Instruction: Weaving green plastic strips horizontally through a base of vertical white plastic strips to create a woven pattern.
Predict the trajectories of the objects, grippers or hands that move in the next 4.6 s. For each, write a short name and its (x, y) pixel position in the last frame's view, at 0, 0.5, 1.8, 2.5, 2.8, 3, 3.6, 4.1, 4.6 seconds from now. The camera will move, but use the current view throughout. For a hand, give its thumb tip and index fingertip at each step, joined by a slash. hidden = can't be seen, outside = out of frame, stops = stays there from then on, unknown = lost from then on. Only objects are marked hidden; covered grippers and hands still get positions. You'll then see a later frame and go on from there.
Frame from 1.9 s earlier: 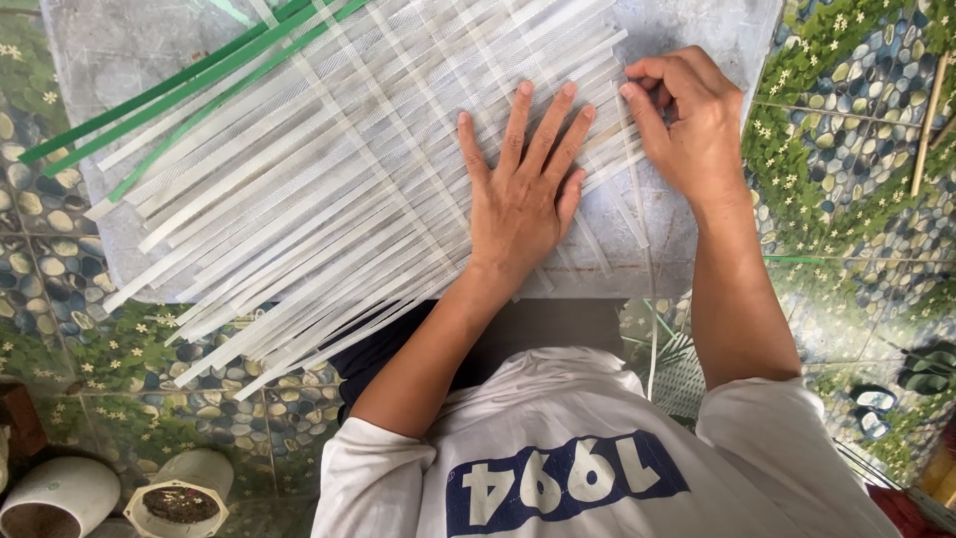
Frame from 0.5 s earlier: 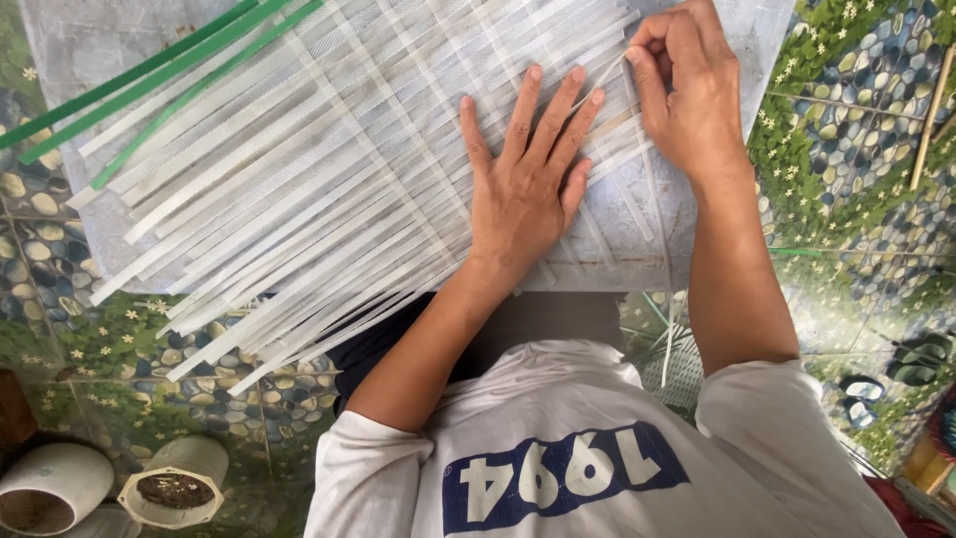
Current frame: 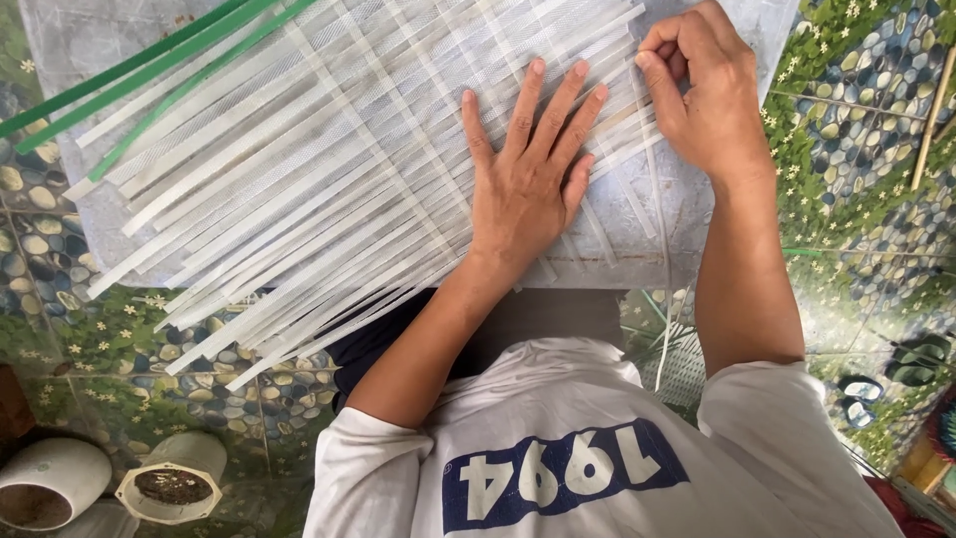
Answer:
single white plastic strip: (662, 224) (661, 226) (664, 229) (681, 238) (685, 229) (710, 222) (701, 201) (662, 230) (658, 227)
right hand: (644, 55)/(648, 54) (644, 68)/(647, 54) (631, 84)/(637, 75) (627, 94)/(651, 81) (629, 111)/(634, 102) (648, 98)/(645, 82) (630, 87)/(640, 82) (636, 82)/(644, 90) (636, 86)/(642, 76)

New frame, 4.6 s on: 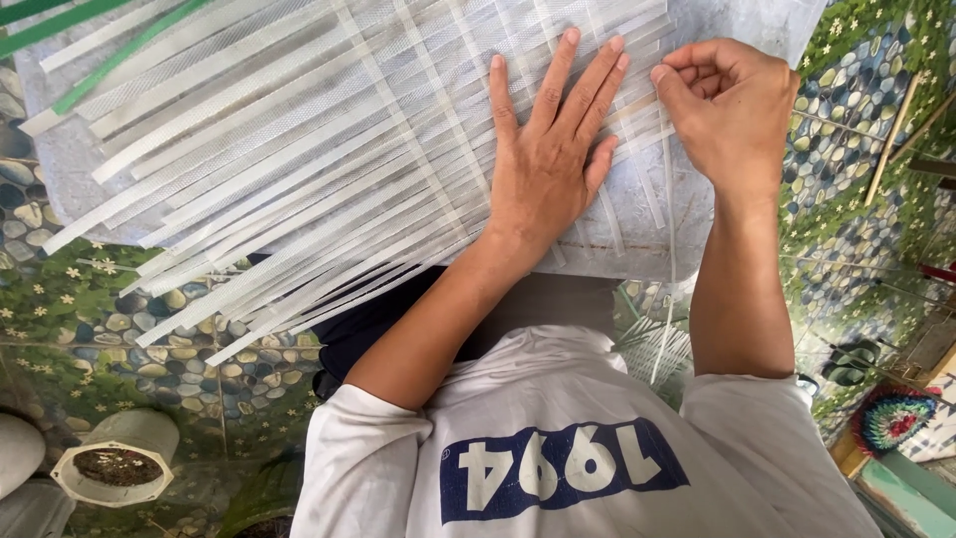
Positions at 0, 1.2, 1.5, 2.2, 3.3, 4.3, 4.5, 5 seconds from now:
woven mat of white plastic strips: (356, 117) (356, 117) (356, 117) (356, 117) (369, 98) (375, 86) (378, 84) (375, 61)
single white plastic strip: (671, 217) (784, 179) (785, 162) (708, 199) outside (773, 176) (800, 112) (825, 62)
left hand: (619, 133)/(621, 51) (621, 130)/(625, 47) (620, 131)/(625, 48) (624, 135)/(629, 51) (629, 144)/(642, 59) (497, 17)/outside (504, 17)/outside (522, 20)/outside
right hand: (663, 71)/(669, 62) (660, 68)/(669, 69) (651, 78)/(659, 76) (674, 69)/(682, 71) outside (613, 181)/(646, 95) (611, 174)/(636, 27) (594, 199)/(590, 24)

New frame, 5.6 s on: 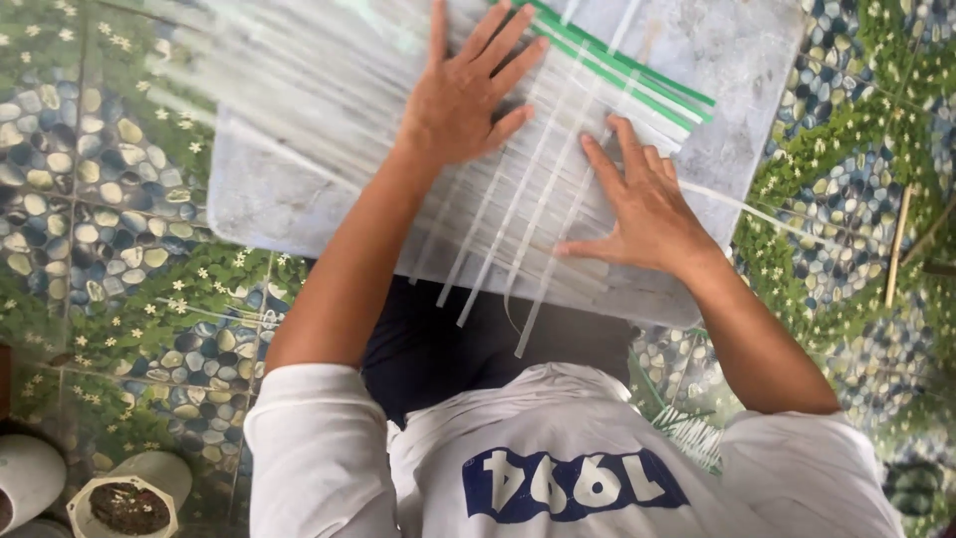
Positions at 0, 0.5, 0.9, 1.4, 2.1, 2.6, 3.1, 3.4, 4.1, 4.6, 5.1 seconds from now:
woven mat of white plastic strips: (426, 108) (437, 85) (447, 77) (444, 84) (440, 119) (438, 123) (438, 123) (438, 123) (449, 123) (431, 129) (431, 129)
single white plastic strip: (724, 199) (741, 157) hidden hidden (730, 350) hidden hidden hidden (752, 346) (763, 228) (735, 135)
green plastic strip: (553, 18) outside outside (611, 18) (605, 65) (605, 78) (552, 91) (551, 94) (565, 90) stops
left hand: (535, 105)/(545, 35) (543, 83)/(562, 19) (538, 85)/(559, 22) (538, 142)/(553, 90) (541, 160)/(535, 83) (540, 157)/(537, 85) (537, 157)/(533, 83) (534, 156)/(531, 84) (534, 163)/(551, 96) (537, 150)/(551, 92) (575, 117)/(582, 34)
right hand: (560, 254)/(586, 140) (602, 161)/(652, 68) (650, 93)/(649, 55) (629, 181)/(628, 142) (609, 223)/(607, 200) (606, 148)/(606, 130) (586, 174)/(577, 152) (591, 172)/(579, 148) (604, 214)/(597, 188) (628, 119)/(616, 101) (597, 67)/(586, 60)

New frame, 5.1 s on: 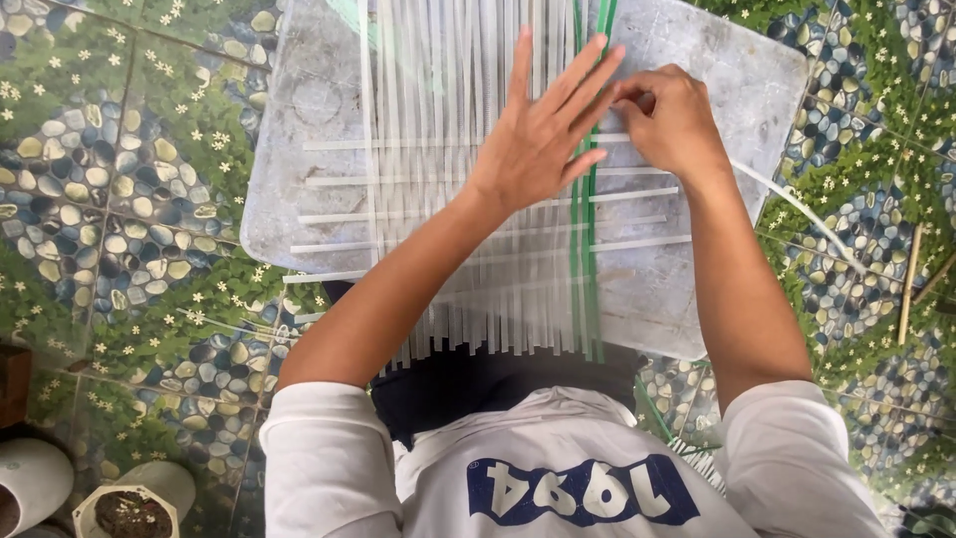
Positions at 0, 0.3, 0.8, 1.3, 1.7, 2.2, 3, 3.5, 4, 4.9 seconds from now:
single white plastic strip: (754, 175) (749, 168) (743, 139) (734, 137) (743, 142) (741, 146) (720, 201) (727, 198) (729, 201) hidden
green plastic strip: (595, 127) (595, 127) (595, 127) (595, 127) (595, 127) (595, 127) (593, 132) (599, 132) (601, 128) (646, 132)
left hand: (608, 148)/(620, 75) (586, 129)/(591, 80) (572, 128)/(588, 78) (570, 130)/(586, 79) (568, 130)/(572, 61) (567, 128)/(580, 78) (564, 129)/(577, 72) stops
right hand: (629, 106)/(620, 99) (622, 114)/(612, 107) (618, 114)/(610, 109) (616, 118)/(610, 113) (613, 119)/(614, 101) (612, 117)/(617, 98) (597, 110)/(583, 89) (606, 110)/(593, 91) (614, 110)/(616, 85) (686, 166)/(686, 147)

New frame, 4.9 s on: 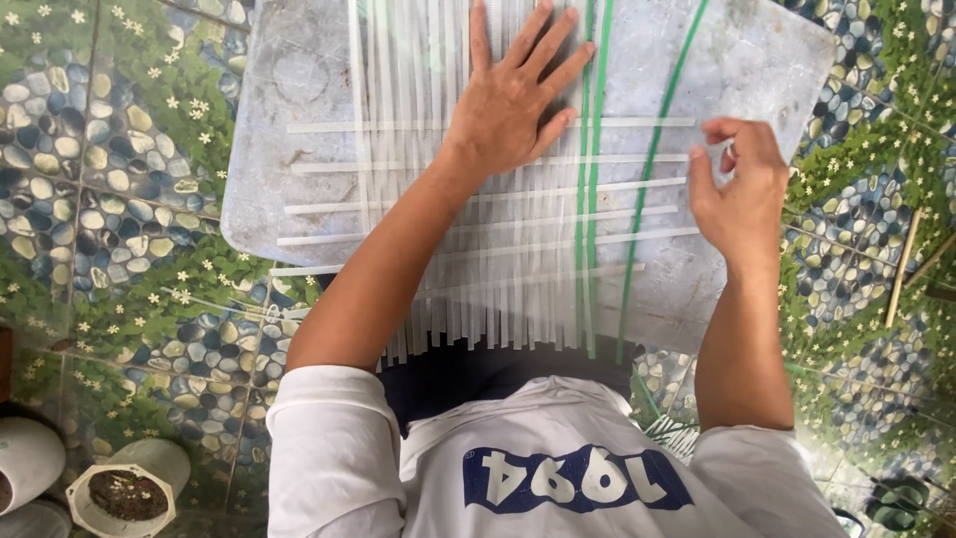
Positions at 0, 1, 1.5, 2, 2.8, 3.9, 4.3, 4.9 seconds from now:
single white plastic strip: hidden (721, 272) (721, 275) (723, 277) (772, 181) (777, 58) (779, 67) (790, 21)
green plastic strip: (662, 117) (622, 128) (613, 131) (602, 125) (599, 107) stops
right hand: (703, 155)/(705, 134) (604, 230)/(607, 217) (607, 217)/(611, 198) (595, 230)/(603, 195) (675, 98)/(666, 92) (635, 7)/outside (638, 9)/outside outside

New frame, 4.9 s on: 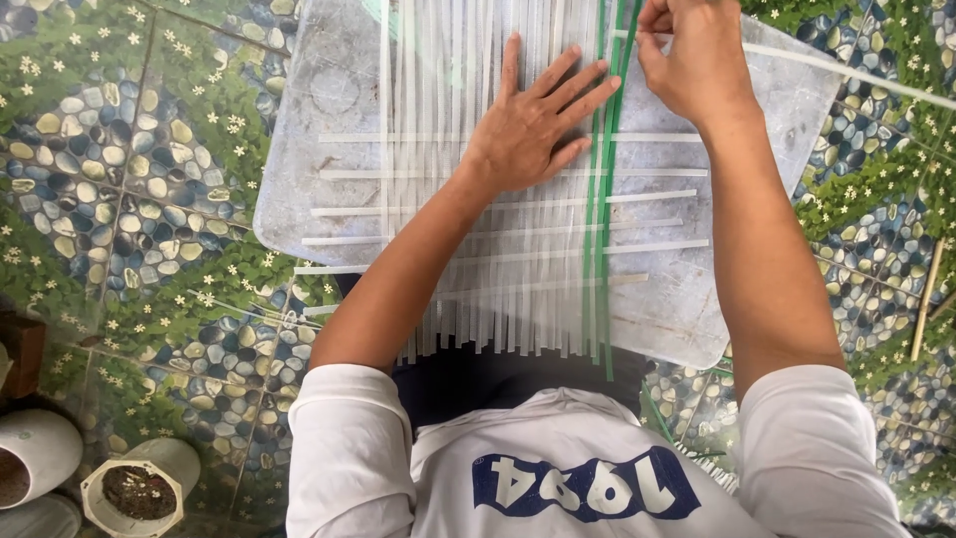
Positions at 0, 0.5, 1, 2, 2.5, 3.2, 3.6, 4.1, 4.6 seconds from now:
single white plastic strip: (792, 57) (786, 47) (774, 59) (748, 212) (736, 282) (739, 286) (699, 176) (655, 56) (777, 145)
left hand: (591, 138)/(614, 83) (589, 136)/(611, 82) (588, 134)/(605, 83) (583, 141)/(598, 87) (586, 139)/(607, 85) (589, 140)/(609, 83) (593, 138)/(613, 83) (674, 225)/(721, 170) (634, 272)/(671, 233)
right hand: (646, 35)/(646, 24) (646, 41)/(640, 29) (638, 50)/(630, 33) (651, 152)/(658, 146) (624, 186)/(632, 179) (619, 186)/(624, 164) (692, 80)/(675, 78) (667, 69)/(660, 62) (653, 68)/(648, 63)

